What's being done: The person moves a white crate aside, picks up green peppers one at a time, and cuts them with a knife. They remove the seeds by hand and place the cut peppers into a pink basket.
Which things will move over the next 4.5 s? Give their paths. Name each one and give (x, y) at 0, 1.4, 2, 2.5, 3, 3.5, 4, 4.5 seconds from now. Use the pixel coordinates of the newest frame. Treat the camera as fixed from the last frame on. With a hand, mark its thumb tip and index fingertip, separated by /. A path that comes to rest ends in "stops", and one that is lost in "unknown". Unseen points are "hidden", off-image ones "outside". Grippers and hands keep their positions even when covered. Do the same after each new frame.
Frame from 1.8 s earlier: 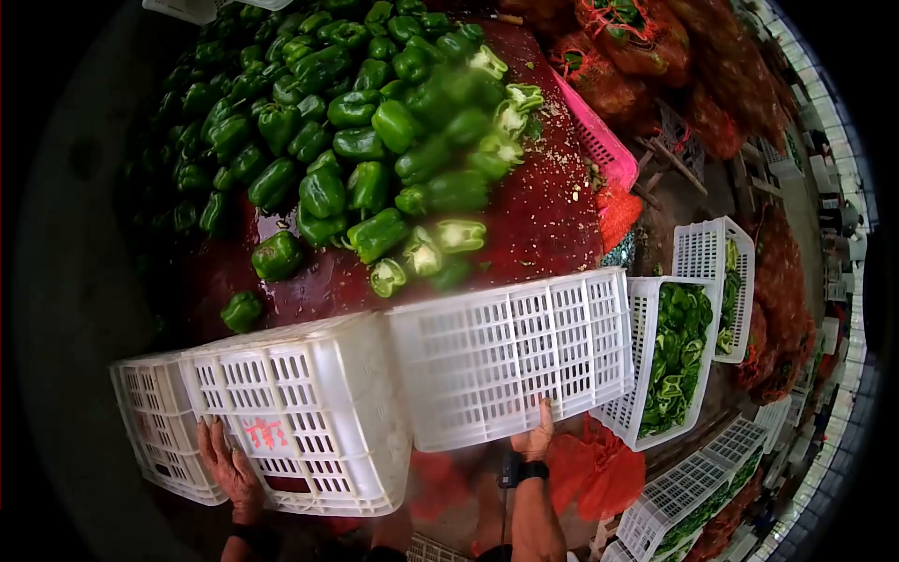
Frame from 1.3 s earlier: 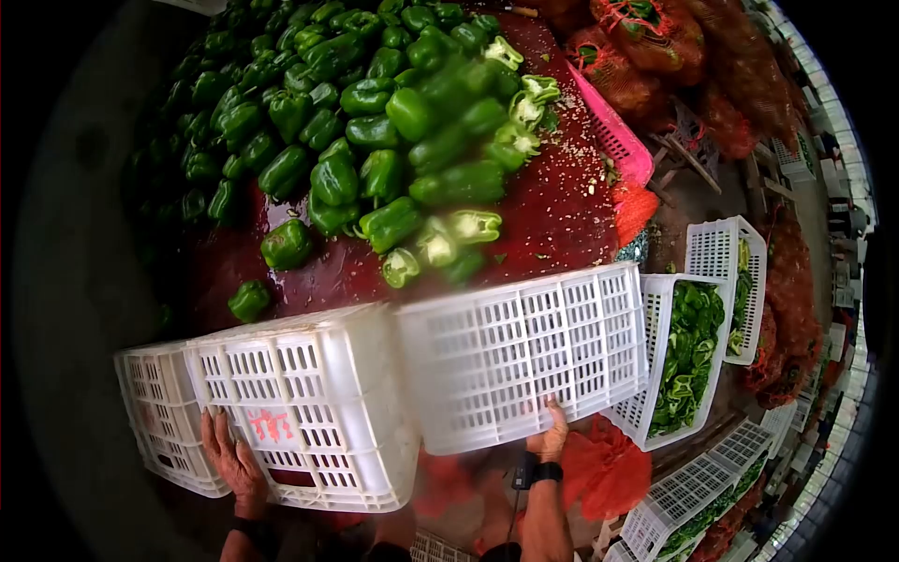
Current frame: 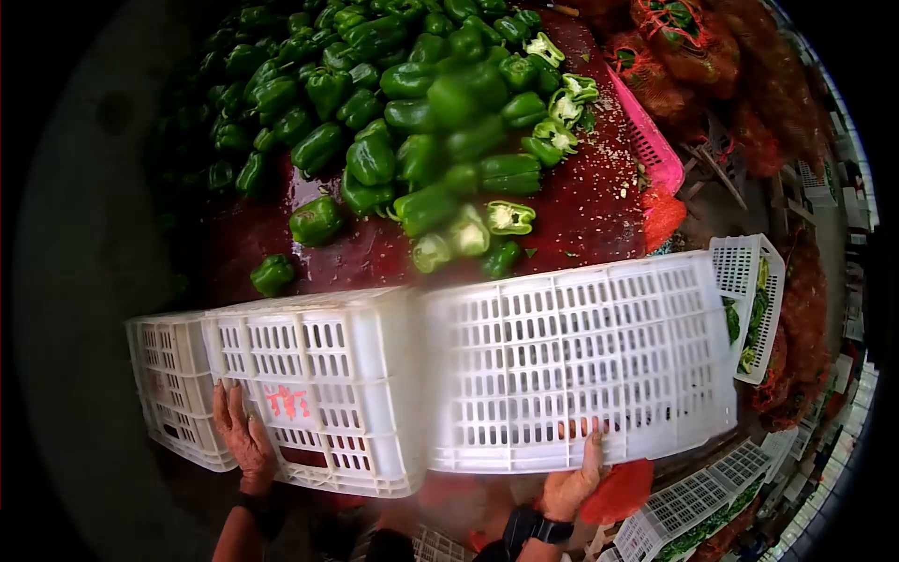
empty white plastic crate: (576, 365) (540, 375) (538, 368) stops
left hand: (252, 417)/(235, 386) (367, 457)/(337, 426) (469, 492)/(451, 462) unknown
right hand: (595, 437)/(600, 417) (651, 427)/(629, 409) (628, 498)/(601, 497) unknown

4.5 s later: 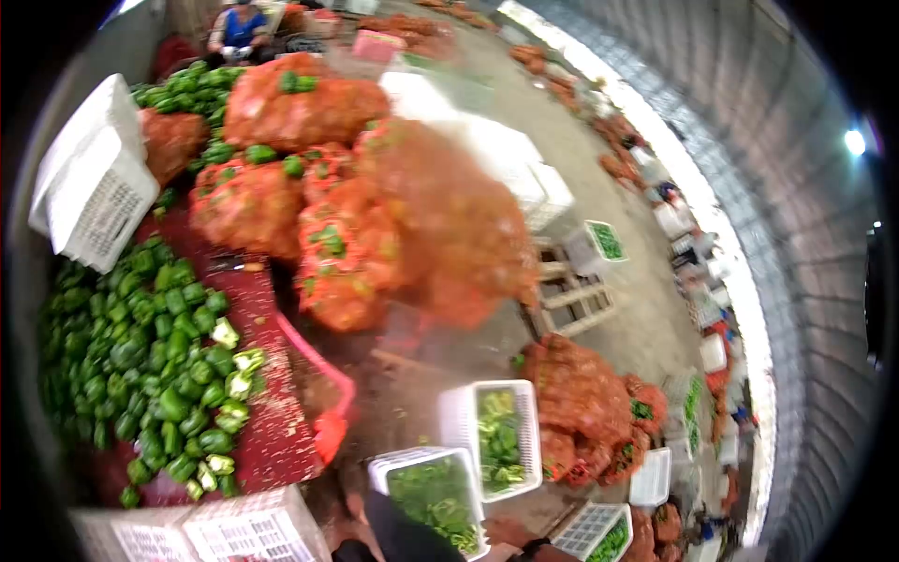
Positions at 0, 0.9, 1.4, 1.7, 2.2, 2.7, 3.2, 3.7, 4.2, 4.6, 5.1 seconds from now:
green pepper half: (225, 333) (225, 333) (225, 333) (225, 333) (225, 333) (225, 333) (225, 333) (225, 333) (225, 333) (225, 333) (280, 392)
left hand: (264, 560)/(241, 555) (306, 552)/(296, 551) (420, 535)/(422, 539) (375, 525)/(374, 525) (408, 448)/(404, 446) (368, 446)/(364, 448) (328, 475)/(324, 479) (318, 509)/(313, 514) (358, 514)/(350, 521) (285, 404)/(280, 404) (275, 410)/(263, 410)
right hand: (486, 527)/(481, 528) (396, 367)/(393, 369) (339, 369)/(341, 370) (281, 369)/(286, 367) (272, 384)/(273, 385) (264, 407)/(266, 409) (252, 400)/(246, 403) (243, 397)/(239, 397) (239, 327)/(237, 329) (230, 333)/(232, 334) (287, 388)/(283, 390)

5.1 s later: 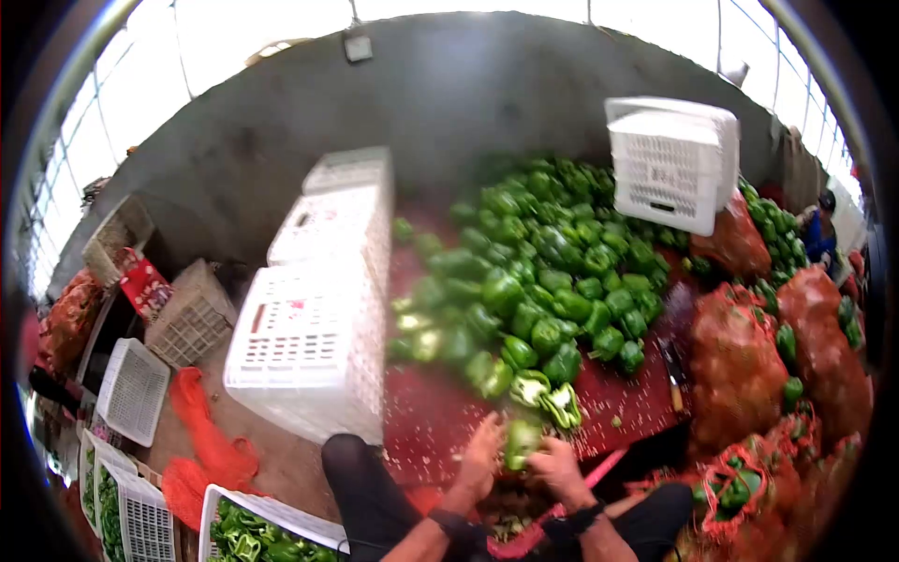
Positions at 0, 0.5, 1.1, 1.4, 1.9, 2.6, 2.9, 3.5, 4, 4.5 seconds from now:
white crate full of cut peppers: (270, 532) (270, 532) (270, 532) (270, 532) (270, 532) (270, 532) (270, 532) (280, 559) (269, 554) (291, 551)
green pepper half: (521, 443) (498, 492) (482, 483) (477, 470) (494, 451) (396, 437) (232, 502) hidden hidden hidden
left hand: (494, 431)/(495, 416) (508, 459)/(510, 451) (492, 457)/(501, 452) (468, 442)/(491, 442) (473, 436)/(488, 422) (386, 423)/(393, 414) (224, 491)/(225, 481) (223, 553)/(220, 548) (200, 527)/(197, 524) (213, 518)/(211, 520)
right hand: (527, 454)/(524, 449) (498, 481)/(505, 468) (496, 469)/(499, 467) (534, 458)/(519, 451) (492, 456)/(496, 442) (418, 426)/(413, 425) (434, 433)/(433, 435) (476, 420)/(481, 426) (505, 402)/(505, 406) (518, 422)/(519, 423)

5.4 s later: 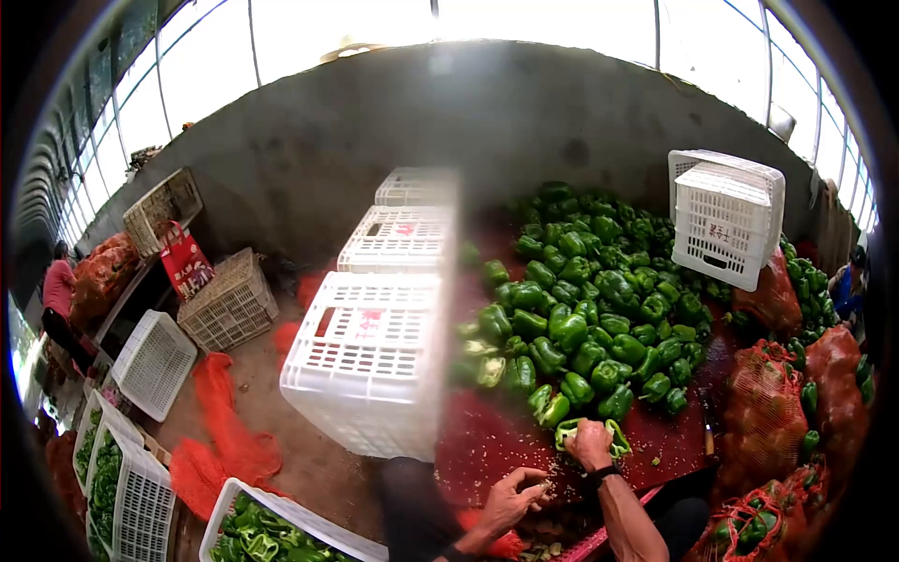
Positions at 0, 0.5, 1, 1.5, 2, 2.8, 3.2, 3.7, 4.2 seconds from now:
green pepper half: (570, 436) (556, 453) (523, 487) (516, 490) (516, 507) (516, 513) (516, 511) (525, 499) (529, 494)
left hand: (543, 487)/(545, 476) (517, 459)/(519, 458) (514, 461)/(524, 466) (512, 464)/(519, 461) (524, 476)/(525, 480) (528, 480)/(531, 481) (529, 502)/(536, 487) (532, 488)/(543, 481) (529, 485)/(543, 472)
right hand: (570, 437)/(578, 431) (556, 448)/(563, 444) (518, 492)/(517, 474) (519, 485)/(520, 473) (524, 504)/(522, 496) (516, 512)/(520, 498) (522, 512)/(524, 492) (537, 500)/(536, 484) (547, 503)/(543, 492)

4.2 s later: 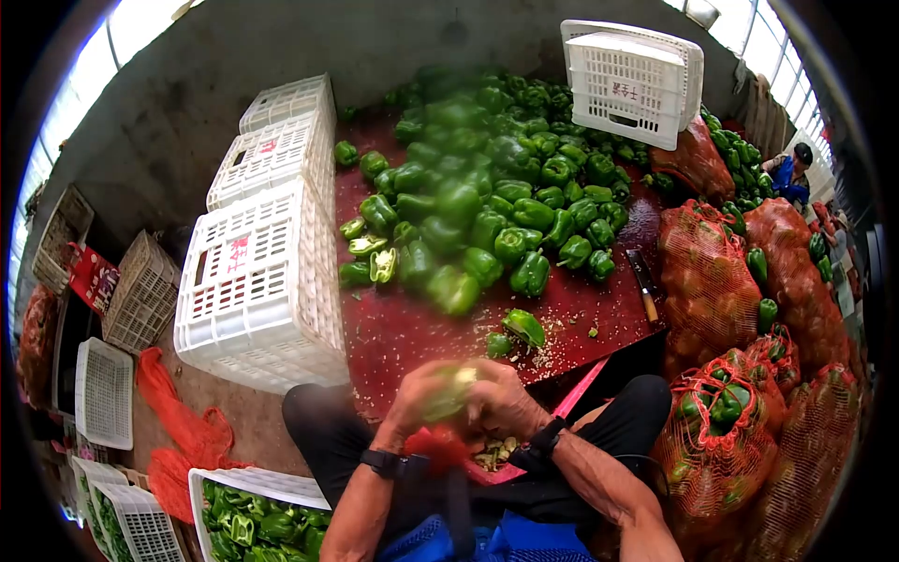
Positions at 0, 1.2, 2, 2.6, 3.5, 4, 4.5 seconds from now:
green pepper half: (447, 395) (437, 383) (446, 400) (453, 407) (446, 427) (438, 429) (444, 419)
green pepper half: (524, 329) (524, 329) (518, 322) (498, 332) (469, 398) (475, 390) (460, 382)
left hand: (444, 385)/(458, 366) (413, 365)/(418, 361) (435, 358)/(456, 377) (441, 361)/(458, 375) (469, 393)/(474, 372) (464, 398)/(472, 373) (460, 375)/(457, 353)
right hand: (470, 402)/(463, 390) (458, 373)/(453, 357) (521, 331)/(528, 304) (501, 332)/(497, 328) (477, 399)/(474, 376) (488, 375)/(481, 366) (466, 386)/(461, 363)

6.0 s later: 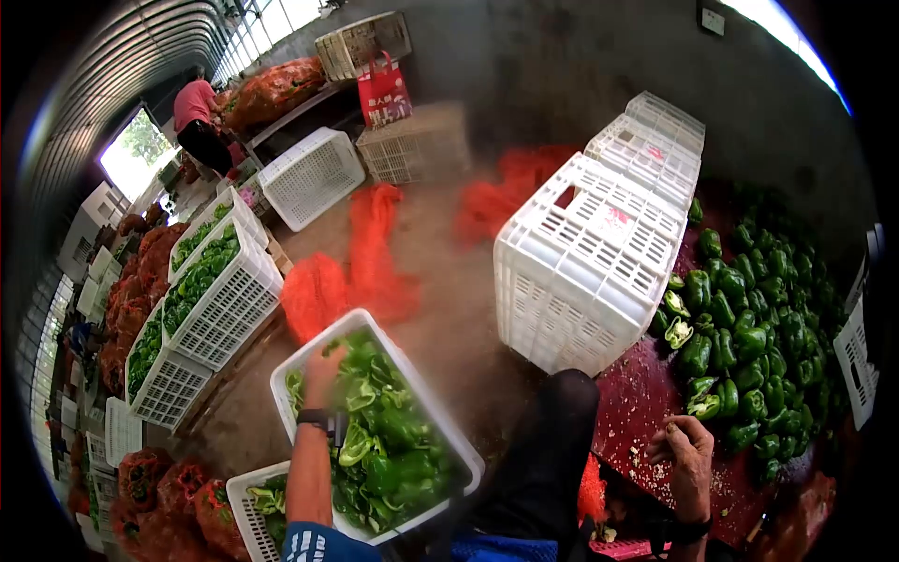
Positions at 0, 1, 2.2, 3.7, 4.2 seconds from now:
green pepper half: (704, 407) (705, 404) (648, 479) (662, 407) (644, 382)
left hand: (342, 348)/(340, 342) (696, 438)/(695, 429) (676, 462)/(671, 454) (674, 378)/(677, 384) (646, 371)/(648, 353)
right hand: (674, 426)/(665, 425) (717, 397)/(716, 409) (655, 473)/(660, 474) (656, 495)/(663, 494) (689, 433)/(685, 432)

